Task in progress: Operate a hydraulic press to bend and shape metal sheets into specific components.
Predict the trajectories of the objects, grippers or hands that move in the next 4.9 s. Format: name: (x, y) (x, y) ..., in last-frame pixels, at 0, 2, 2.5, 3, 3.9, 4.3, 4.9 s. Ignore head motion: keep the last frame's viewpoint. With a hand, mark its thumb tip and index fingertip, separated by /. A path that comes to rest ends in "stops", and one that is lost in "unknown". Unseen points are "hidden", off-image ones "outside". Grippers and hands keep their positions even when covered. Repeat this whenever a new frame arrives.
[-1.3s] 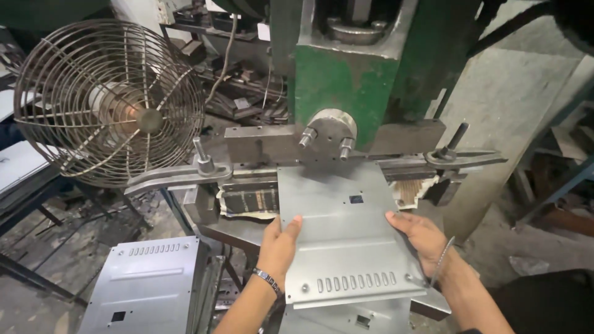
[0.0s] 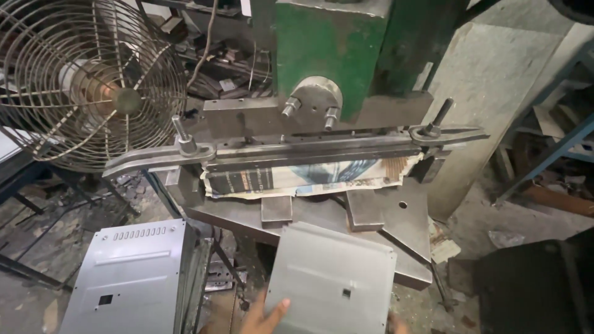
grey vented metal sheet: (329, 292) (302, 274) stops
grey vented metal sheet: (128, 280) outside (200, 263) (332, 206) (332, 206) (302, 285) (275, 283)
left hand: (285, 303)/(275, 281) outside (151, 289)/(160, 277) (290, 211)/(296, 211) (302, 248)/(302, 240) (199, 247)/(191, 233) (297, 244)/(259, 244)

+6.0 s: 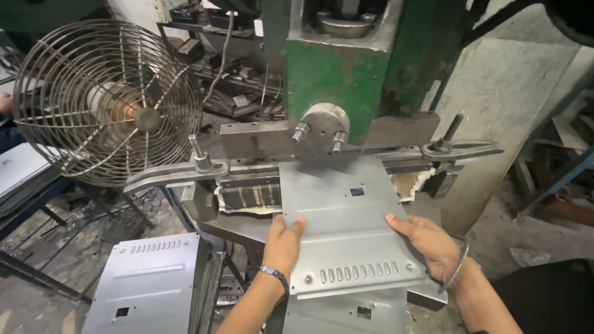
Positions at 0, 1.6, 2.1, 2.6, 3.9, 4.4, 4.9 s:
grey vented metal sheet: (345, 223) (339, 306) stops
grey vented metal sheet: (147, 292) (147, 292) outside (243, 278) (344, 225) (340, 262) (328, 262)
left hand: (301, 218)/(301, 213) (167, 248)/(173, 249) outside (203, 308)/(206, 292) (298, 216)/(306, 221) (294, 316)/(290, 292) (273, 246)/(247, 230)

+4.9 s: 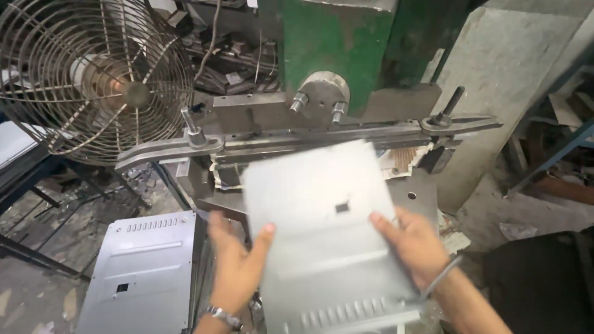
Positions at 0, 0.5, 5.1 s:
grey vented metal sheet: (327, 241) (346, 204) (366, 268)
grey vented metal sheet: (146, 274) (146, 274) (273, 240)
left hand: (269, 228)/(242, 212) (294, 197)/(302, 198) unknown
right hand: (369, 224)/(361, 221) (382, 180)/(374, 188) (344, 262)/(340, 261)

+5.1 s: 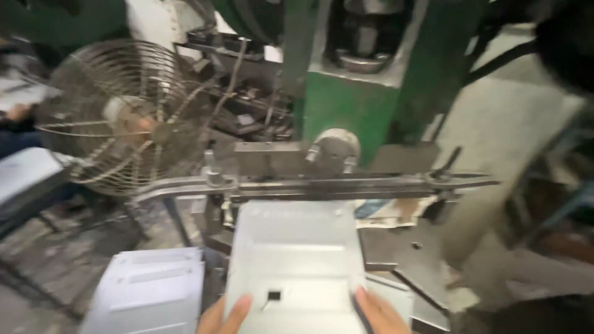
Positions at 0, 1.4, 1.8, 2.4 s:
grey vented metal sheet: (295, 278) (378, 246) (333, 288) (371, 295)
right hand: (360, 308)/(355, 306) (404, 241)/(400, 246) (410, 331)/(407, 326) (392, 303)/(389, 292)

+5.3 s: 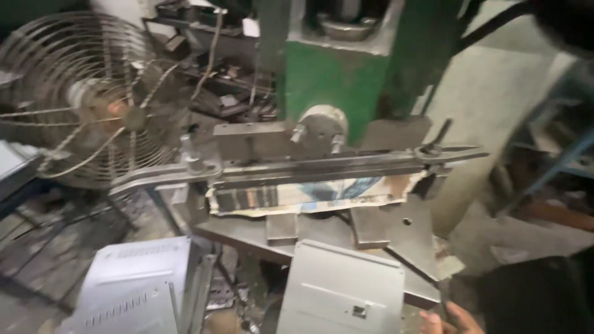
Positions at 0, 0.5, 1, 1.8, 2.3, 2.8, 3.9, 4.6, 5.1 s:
grey vented metal sheet: hidden (245, 284) (327, 224) (323, 269) (315, 271) (326, 227) (333, 256) (326, 309) (331, 311)
grey vented metal sheet: (135, 274) (135, 274) (135, 274) (135, 274) (135, 274) (135, 274) (135, 274) (135, 274) (95, 333)

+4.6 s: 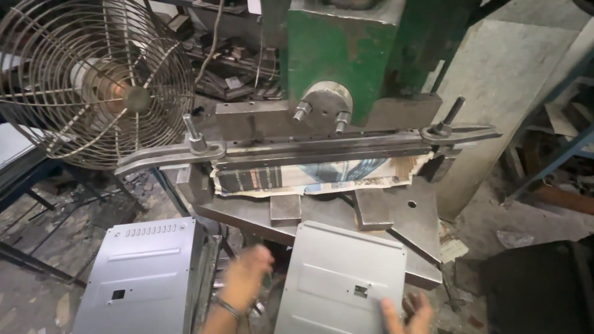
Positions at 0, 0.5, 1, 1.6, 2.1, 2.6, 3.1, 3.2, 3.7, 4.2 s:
grey vented metal sheet: (142, 278) (135, 301) (137, 312) (342, 205) (345, 207) (317, 242) (342, 246) (345, 231) (349, 204) (351, 204)
left hand: (254, 252)/(259, 250) (114, 314)/(94, 307) outside/(117, 317) (301, 206)/(309, 210) (302, 209)/(303, 213) (269, 281)/(270, 259) (283, 231)/(282, 227) (290, 212)/(301, 211) (300, 181)/(309, 186) (300, 180)/(310, 186)

